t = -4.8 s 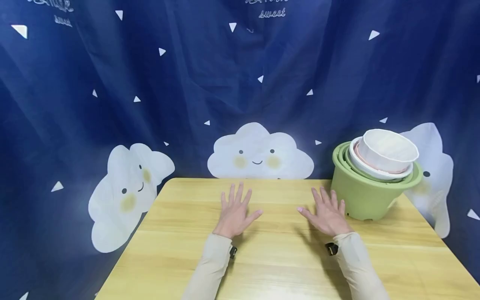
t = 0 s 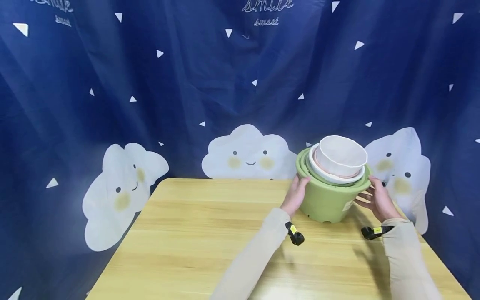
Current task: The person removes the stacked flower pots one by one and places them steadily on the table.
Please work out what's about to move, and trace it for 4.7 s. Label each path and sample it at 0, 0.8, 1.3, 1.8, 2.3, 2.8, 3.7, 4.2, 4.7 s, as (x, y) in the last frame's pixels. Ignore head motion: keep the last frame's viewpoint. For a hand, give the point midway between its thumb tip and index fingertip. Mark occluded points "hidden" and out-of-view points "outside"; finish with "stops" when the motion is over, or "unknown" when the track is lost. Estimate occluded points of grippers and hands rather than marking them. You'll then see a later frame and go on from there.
large green flower pot stack: (331, 189) (308, 190) stops
small white faceted flower pot: (341, 157) (315, 157) stops
left hand: (305, 171) (281, 173) unknown
right hand: (366, 177) (340, 177) (336, 176) (342, 171) (340, 170) stops

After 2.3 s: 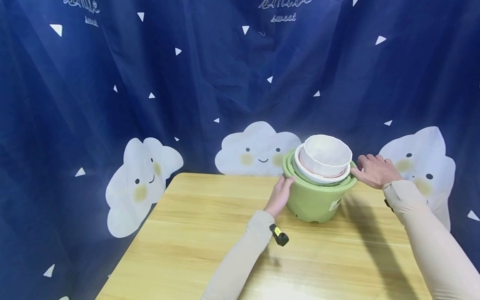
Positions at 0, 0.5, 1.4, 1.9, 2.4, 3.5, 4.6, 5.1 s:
small white faceted flower pot: (326, 156) (326, 156) (326, 156) (326, 156) (327, 155) (326, 155) (326, 146) (324, 142)
left hand: (290, 171) (289, 171) (293, 153) (309, 155) (316, 159) (316, 164) (315, 153) (313, 149)

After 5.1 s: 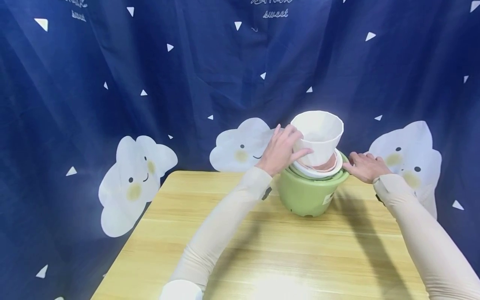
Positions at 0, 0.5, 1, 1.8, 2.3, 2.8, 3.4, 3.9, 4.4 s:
small white faceted flower pot: (317, 137) (308, 132) (293, 130) (269, 132) (254, 139) (239, 148) (230, 158) (230, 167) (229, 174)
left hand: (306, 145) (299, 140) (284, 137) (262, 137) (247, 144) (235, 152) (225, 163) (225, 172) (223, 179)

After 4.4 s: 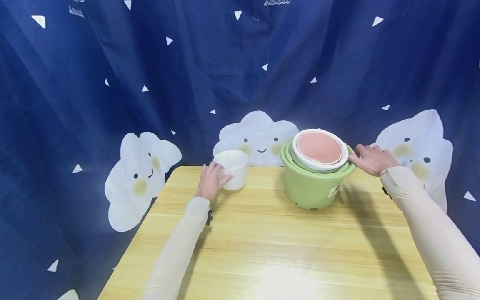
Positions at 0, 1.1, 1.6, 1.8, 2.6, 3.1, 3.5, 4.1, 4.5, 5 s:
left hand: (226, 174) (225, 179) (226, 180) (225, 179) (227, 161) (259, 147) (283, 148) (305, 155) (309, 161) (310, 163)

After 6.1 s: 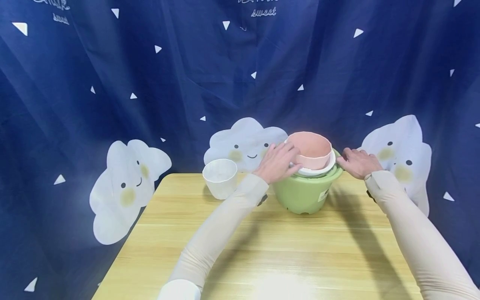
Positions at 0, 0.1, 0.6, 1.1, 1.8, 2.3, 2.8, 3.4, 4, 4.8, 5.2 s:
small pink faceted flower pot: (309, 151) (310, 150) (310, 149) (309, 147) (308, 143) (304, 137) (298, 131) (275, 131) (258, 134) (250, 147) (252, 152)
left hand: (299, 160) (300, 159) (300, 159) (300, 158) (298, 152) (294, 146) (288, 140) (268, 139) (252, 142) (245, 152) (247, 157)

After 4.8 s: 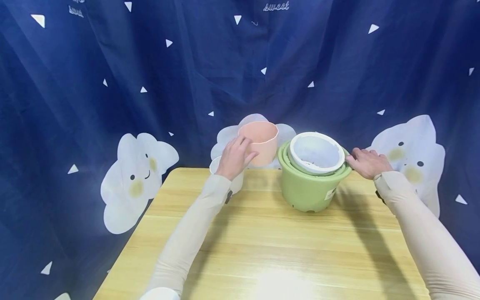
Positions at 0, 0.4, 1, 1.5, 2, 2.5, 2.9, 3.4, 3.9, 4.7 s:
small pink faceted flower pot: (259, 143) (260, 149) (259, 159) (260, 163) (260, 168) (262, 172) stops
left hand: (254, 149) (255, 154) (255, 163) (255, 168) (256, 173) (258, 178) (258, 181) (257, 181) (258, 181) (259, 175)

